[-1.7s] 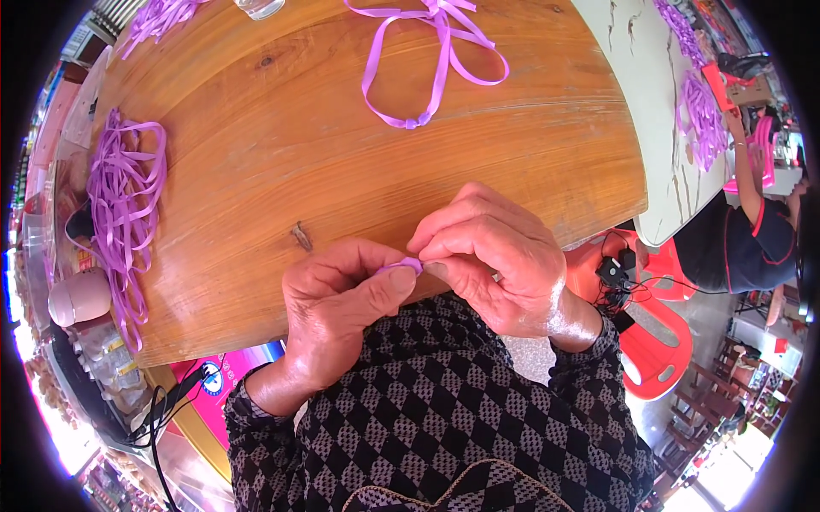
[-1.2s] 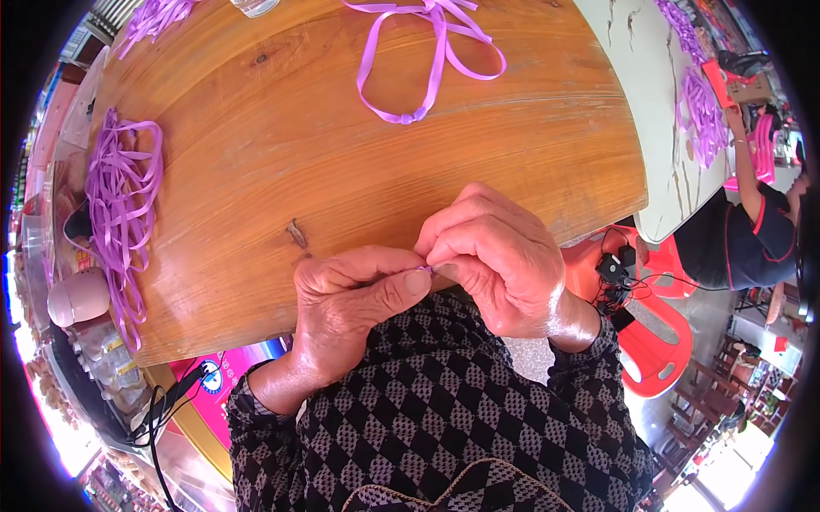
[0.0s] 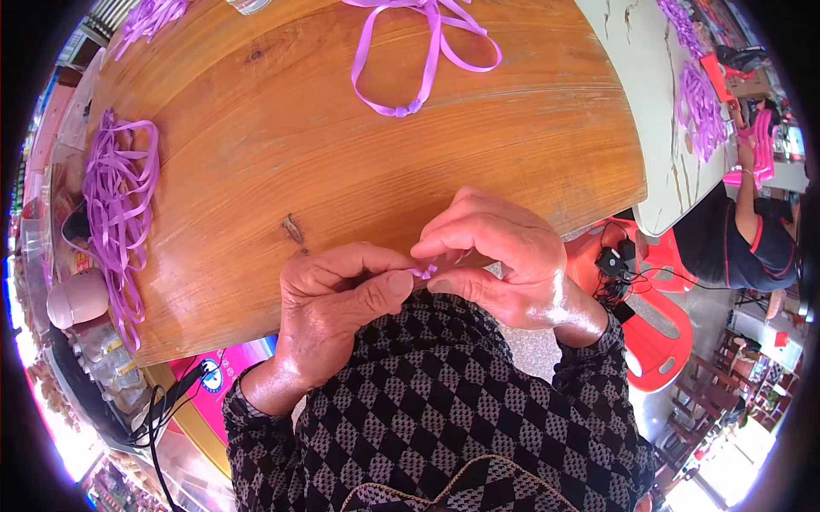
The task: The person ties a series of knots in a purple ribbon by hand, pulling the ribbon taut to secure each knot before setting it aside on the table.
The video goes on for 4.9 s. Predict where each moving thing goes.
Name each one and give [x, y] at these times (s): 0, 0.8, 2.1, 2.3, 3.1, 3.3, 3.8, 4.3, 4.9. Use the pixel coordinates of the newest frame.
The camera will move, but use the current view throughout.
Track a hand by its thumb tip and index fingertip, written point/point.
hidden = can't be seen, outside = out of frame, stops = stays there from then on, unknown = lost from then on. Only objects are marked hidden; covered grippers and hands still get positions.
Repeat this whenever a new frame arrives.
purple ribbon: [424, 271] [419, 286] [323, 191] [317, 237] [396, 249] [395, 249] [387, 252] [369, 238] [389, 231]
left hand: [407, 276]/[414, 270] [412, 299]/[411, 296] [95, 199]/[88, 193] [219, 195]/[157, 131] [410, 255]/[420, 231] [407, 261]/[414, 237] [386, 244]/[377, 232] [368, 230]/[374, 241] [372, 226]/[395, 235]
right hand: [428, 290]/[427, 253] [437, 283]/[418, 273] [511, 180]/[507, 175] [453, 211]/[449, 209] [420, 231]/[443, 224] [405, 225]/[416, 217] [410, 227]/[401, 233] [395, 255]/[400, 232] [408, 265]/[417, 236]

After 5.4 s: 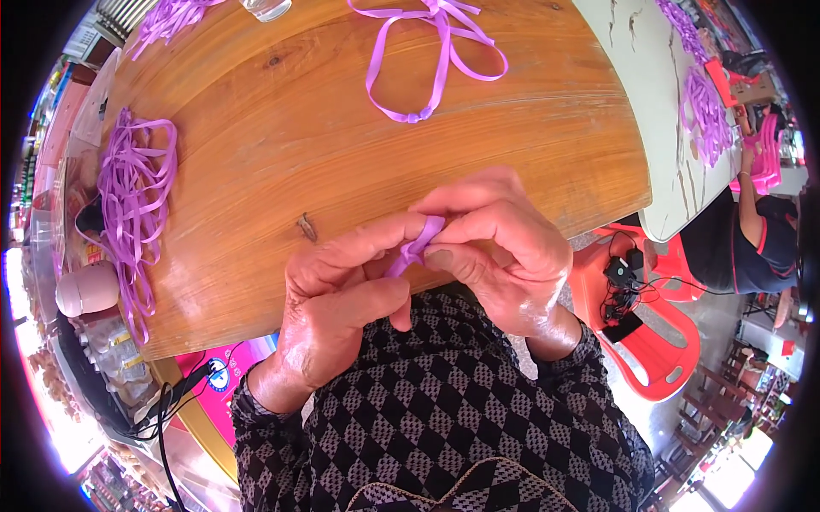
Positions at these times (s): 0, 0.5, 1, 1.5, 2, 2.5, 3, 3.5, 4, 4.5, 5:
purple ribbon: [414, 250] [393, 268] [421, 263] [432, 250] [437, 251] [446, 251] [448, 247] [450, 252] [442, 244] [446, 248] [454, 258]
left hand: [397, 285]/[417, 225] [312, 246]/[319, 227] [422, 272]/[423, 253] [423, 260]/[430, 250] [429, 258]/[434, 251] [430, 256]/[433, 249] [443, 248]/[439, 243] [435, 256]/[440, 258] [431, 253]/[440, 253] [437, 261]/[443, 253] [439, 265]/[445, 260]
right hand: [430, 252]/[440, 235] [442, 271]/[452, 262] [443, 266]/[457, 252] [445, 257]/[458, 237] [448, 266]/[462, 234] [454, 270]/[462, 234] [453, 269]/[463, 232] [455, 266]/[468, 242] [457, 274]/[461, 232] [454, 291]/[441, 221] [451, 284]/[446, 241]

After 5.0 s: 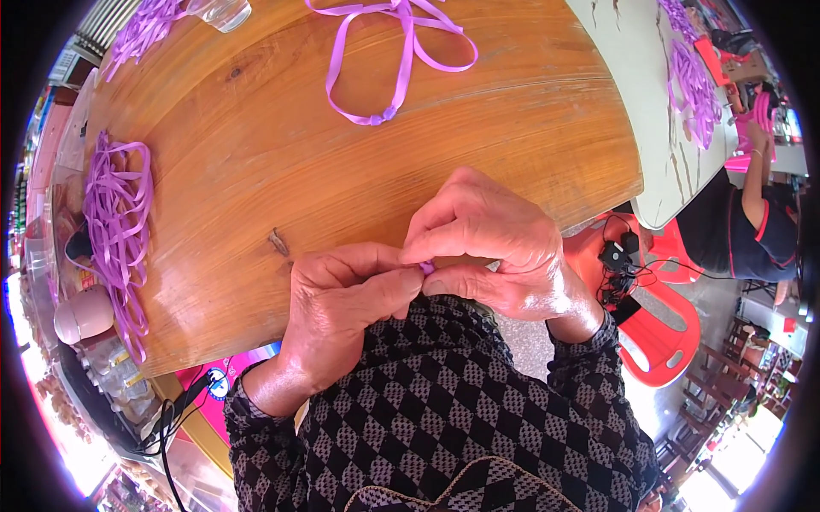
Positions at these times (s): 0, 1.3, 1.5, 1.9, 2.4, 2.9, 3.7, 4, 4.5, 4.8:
purple ribbon: [427, 268] [428, 268] [432, 267] [433, 269] [428, 270] [431, 266] [430, 285] [428, 330] [398, 291] [401, 304]
left hand: [412, 276]/[419, 268] [415, 264]/[416, 273] [417, 264]/[421, 266] [420, 274]/[427, 265] [425, 280]/[426, 274] [416, 268]/[418, 272] [417, 294]/[411, 294] [420, 334]/[414, 323] [377, 299]/[382, 301] [388, 306]/[388, 307]
right hand: [425, 295]/[415, 252] [439, 268]/[446, 251] [444, 261]/[450, 252] [452, 261]/[458, 251] [446, 263]/[449, 255] [432, 283]/[439, 240] [436, 298]/[446, 272] [438, 327]/[449, 323] [427, 302]/[424, 266] [413, 299]/[402, 287]

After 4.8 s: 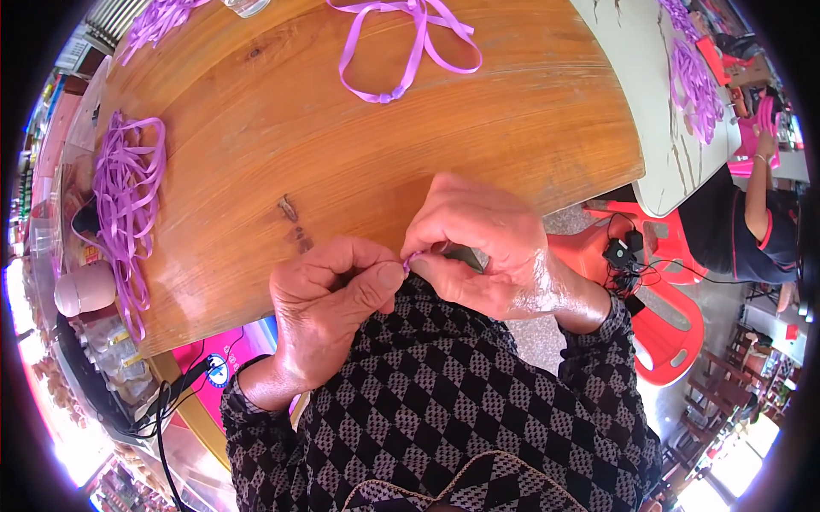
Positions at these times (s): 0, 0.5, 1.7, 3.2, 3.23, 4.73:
purple ribbon: [407, 265] [405, 261] [423, 139] [349, 183] [353, 173] [327, 190]
left hand: [394, 266]/[394, 269] [388, 263]/[390, 262] [318, 244]/[324, 238] [189, 253]/[190, 268] [178, 254]/[178, 270] [138, 275]/[140, 249]
right hand: [419, 261]/[408, 245] [443, 237]/[419, 228] [597, 34]/[564, 28] [582, 121]/[581, 108] [598, 115]/[598, 104] [646, 113]/[632, 97]

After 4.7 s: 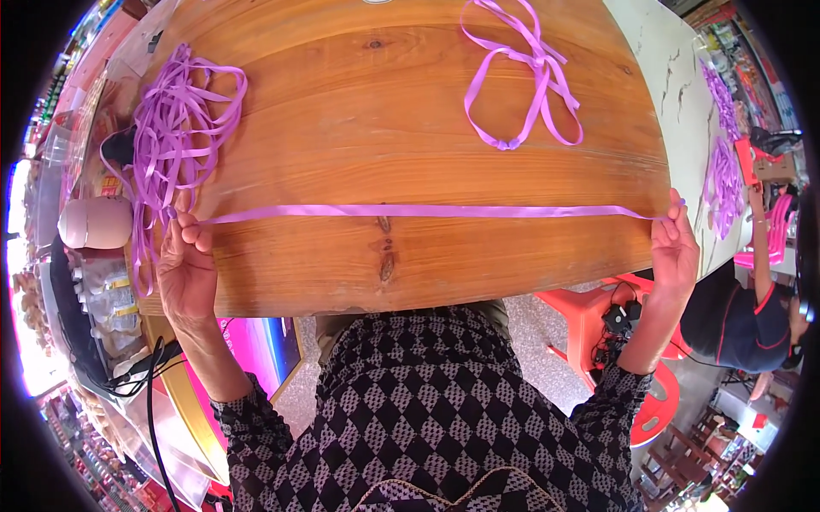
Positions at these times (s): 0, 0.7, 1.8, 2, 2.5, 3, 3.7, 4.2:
purple ribbon: [429, 211] [458, 221] [453, 218] [451, 219] [455, 223] [456, 240] stops
left hand: [170, 229]/[178, 201] [272, 241]/[276, 221] [434, 297]/[448, 283] [434, 292]/[448, 280] [451, 283]/[450, 268] [447, 276]/[438, 261] [446, 283]/[452, 267] [458, 282]/[461, 264]
right hand: [683, 209]/[675, 191] [578, 235]/[562, 206] [475, 291]/[483, 279] [474, 288]/[482, 274] [469, 287]/[480, 273] [467, 281]/[479, 269] [468, 283]/[478, 275] [466, 286]/[477, 280]

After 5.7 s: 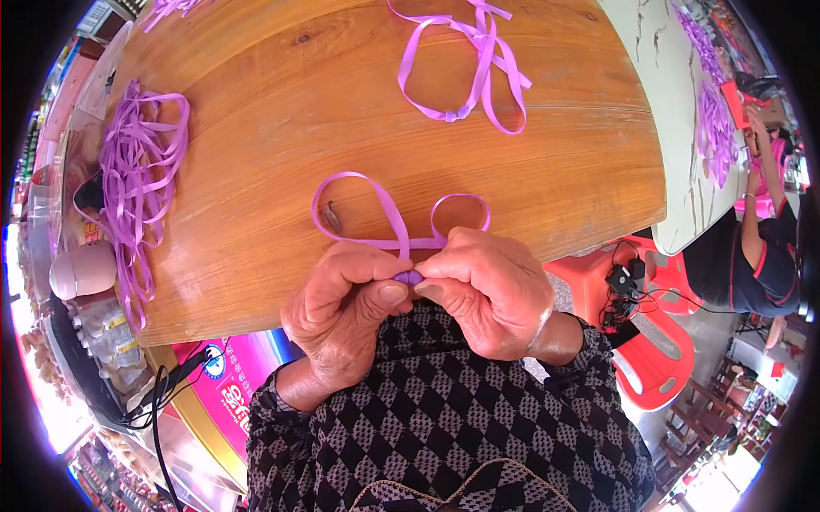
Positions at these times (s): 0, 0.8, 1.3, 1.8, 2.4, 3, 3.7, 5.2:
purple ribbon: [402, 243] [402, 243] [399, 248] [414, 241] [416, 248] [395, 283] [83, 126] hidden
purple ribbon: [484, 54] [484, 54] [484, 54] [484, 54] [484, 54] [484, 54] [484, 54] outside
left hand: [404, 288]/[396, 269] [409, 288]/[403, 268] [409, 289]/[403, 267] [390, 273]/[406, 262] [407, 289]/[414, 288] [386, 316]/[387, 305] [75, 131]/[65, 117] [280, 190]/[279, 179]
right hand: [418, 291]/[431, 270] [416, 299]/[430, 285] [413, 296]/[428, 274] [416, 295]/[431, 264] [415, 316]/[423, 281] [416, 260]/[404, 226] [553, 125]/[549, 105] [309, 217]/[267, 123]

